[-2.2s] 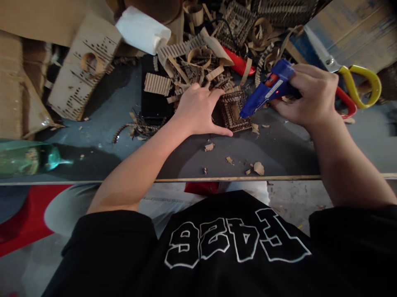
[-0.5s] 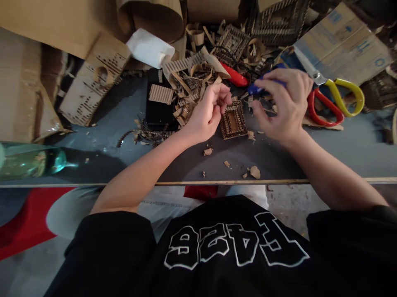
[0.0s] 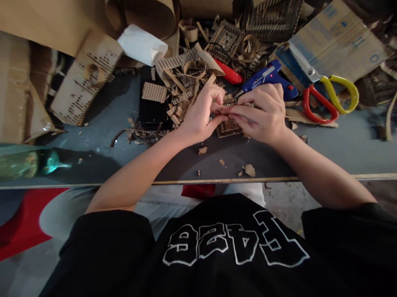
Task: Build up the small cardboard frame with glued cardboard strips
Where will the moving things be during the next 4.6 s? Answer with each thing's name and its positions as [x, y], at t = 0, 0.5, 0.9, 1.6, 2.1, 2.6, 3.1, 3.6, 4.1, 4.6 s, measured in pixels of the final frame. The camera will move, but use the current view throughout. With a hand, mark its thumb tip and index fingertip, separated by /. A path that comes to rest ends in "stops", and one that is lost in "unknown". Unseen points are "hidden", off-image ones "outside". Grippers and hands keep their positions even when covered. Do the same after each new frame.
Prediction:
short cardboard strip: [226, 111] [228, 123] hidden hidden hidden hidden hidden hidden hidden hidden
left hand: [225, 114]/[229, 96] [219, 116]/[223, 114] [216, 119]/[219, 125] [223, 127]/[222, 130] [221, 124]/[222, 129] [219, 125]/[227, 127] [222, 127]/[227, 127] stops
right hand: [231, 115]/[229, 111] [236, 121]/[235, 124] [237, 122]/[237, 127] [237, 122]/[241, 128] [236, 123]/[240, 129] [236, 124]/[235, 127] [236, 125]/[238, 130] [235, 127]/[237, 132] [236, 128]/[237, 131] [238, 134]/[237, 135]

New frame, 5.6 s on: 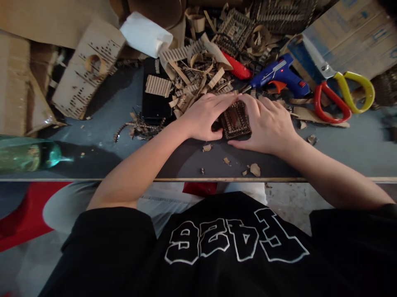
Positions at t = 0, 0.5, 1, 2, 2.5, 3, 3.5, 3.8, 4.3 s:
small layered cardboard frame: [236, 120] [231, 130] [240, 112] [241, 116] [243, 112] [241, 113] [244, 109] [250, 106] [244, 100]
left hand: [222, 132]/[242, 96] [233, 134]/[227, 115] unknown
right hand: [228, 141]/[239, 96] [245, 139]/[236, 104] [254, 112]/[254, 78] [251, 114]/[250, 101] [257, 103]/[251, 97] [249, 108]/[245, 98] [257, 103]/[257, 85] [250, 111]/[250, 102] [279, 103]/[273, 98]

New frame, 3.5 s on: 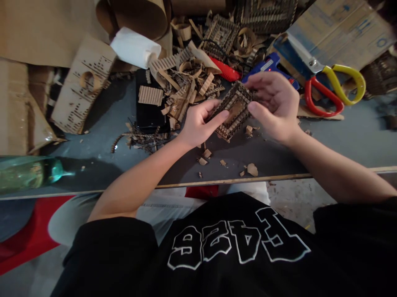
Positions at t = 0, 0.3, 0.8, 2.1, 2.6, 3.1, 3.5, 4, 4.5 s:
small layered cardboard frame: [234, 111] [240, 108] [234, 102] [216, 123] [216, 123] [216, 123] [224, 123] [227, 123] [228, 124]
wide corrugated cardboard strip: [170, 61] [170, 61] [170, 61] [170, 61] [170, 61] [170, 61] [170, 61] [167, 55] [184, 52]
left hand: [230, 113]/[230, 108] [236, 117]/[230, 102] [230, 113]/[225, 91] unknown
right hand: [245, 106]/[245, 87] [241, 113]/[240, 104] [267, 103]/[260, 99] [257, 103]/[248, 103] [254, 105]/[243, 103] [235, 128]/[228, 120] [230, 148]/[227, 143] [237, 133]/[240, 131] [238, 128]/[241, 129]

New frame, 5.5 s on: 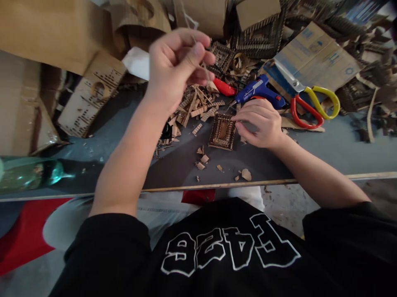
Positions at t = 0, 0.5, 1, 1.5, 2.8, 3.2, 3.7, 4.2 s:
wide corrugated cardboard strip: [172, 93] [167, 102] stops
thin cardboard paper strip: [197, 45] [248, 97] [228, 108] hidden hidden hidden hidden hidden
left hand: [204, 38]/[204, 40] [249, 98]/[252, 97] [230, 103]/[235, 105] [159, 31]/[157, 17] [214, 101]/[213, 100] [213, 106]/[216, 100] [225, 110]/[223, 101] [226, 120]/[236, 108]
right hand: [237, 125]/[231, 121] [256, 109]/[246, 117] [238, 118]/[236, 115] [246, 112]/[242, 105] [243, 112]/[240, 97] [245, 111]/[238, 105] [249, 111]/[245, 98] [243, 113]/[234, 104]

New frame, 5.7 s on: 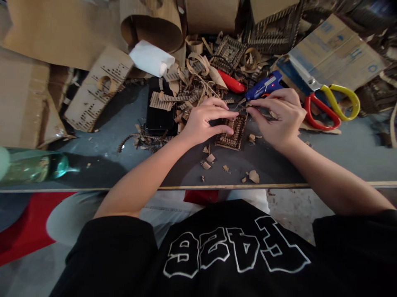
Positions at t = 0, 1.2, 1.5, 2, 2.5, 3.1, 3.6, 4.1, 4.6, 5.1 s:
narrow corrugated cardboard strip: [242, 107] [238, 120] [238, 121] [240, 120] [241, 122] [242, 127] [244, 128] [245, 129] [242, 120] [237, 117]
left hand: [235, 134]/[239, 116] [238, 122]/[238, 118] [239, 124]/[239, 120] [239, 126]/[240, 122] [239, 128]/[244, 123] [240, 133]/[246, 129] [244, 134]/[247, 129] [244, 136]/[245, 130] [243, 132]/[244, 126] [240, 129]/[242, 112]
right hand: [250, 110]/[249, 102] [238, 128]/[237, 119] [237, 134]/[236, 117] [240, 126]/[237, 114] [242, 127]/[240, 118] [240, 135]/[241, 124] [237, 143]/[246, 130] [237, 144]/[246, 131] [238, 135]/[241, 120] [242, 127]/[237, 122]

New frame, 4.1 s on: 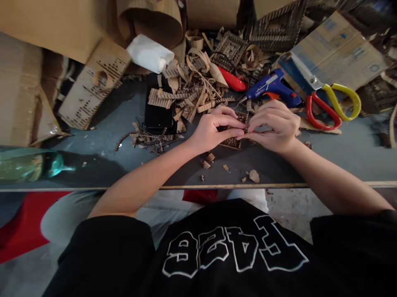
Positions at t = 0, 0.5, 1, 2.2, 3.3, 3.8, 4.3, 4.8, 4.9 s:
narrow corrugated cardboard strip: [246, 129] [243, 119] [238, 116] [242, 121] [234, 118] [241, 121] [244, 119] stops
left hand: [245, 135]/[246, 129] [244, 131]/[245, 125] [241, 128]/[243, 111] [243, 131]/[238, 116] [241, 124]/[242, 119] [243, 125]/[241, 115] [243, 124]/[244, 119] [238, 120]/[242, 116] [238, 120]/[243, 117]
right hand: [238, 143]/[246, 131] [239, 134]/[243, 119] [244, 126]/[238, 121] [239, 135]/[248, 129] [243, 129]/[238, 131] [242, 133]/[242, 121] [239, 128]/[244, 121] [244, 121]/[241, 119] [245, 122]/[241, 119]

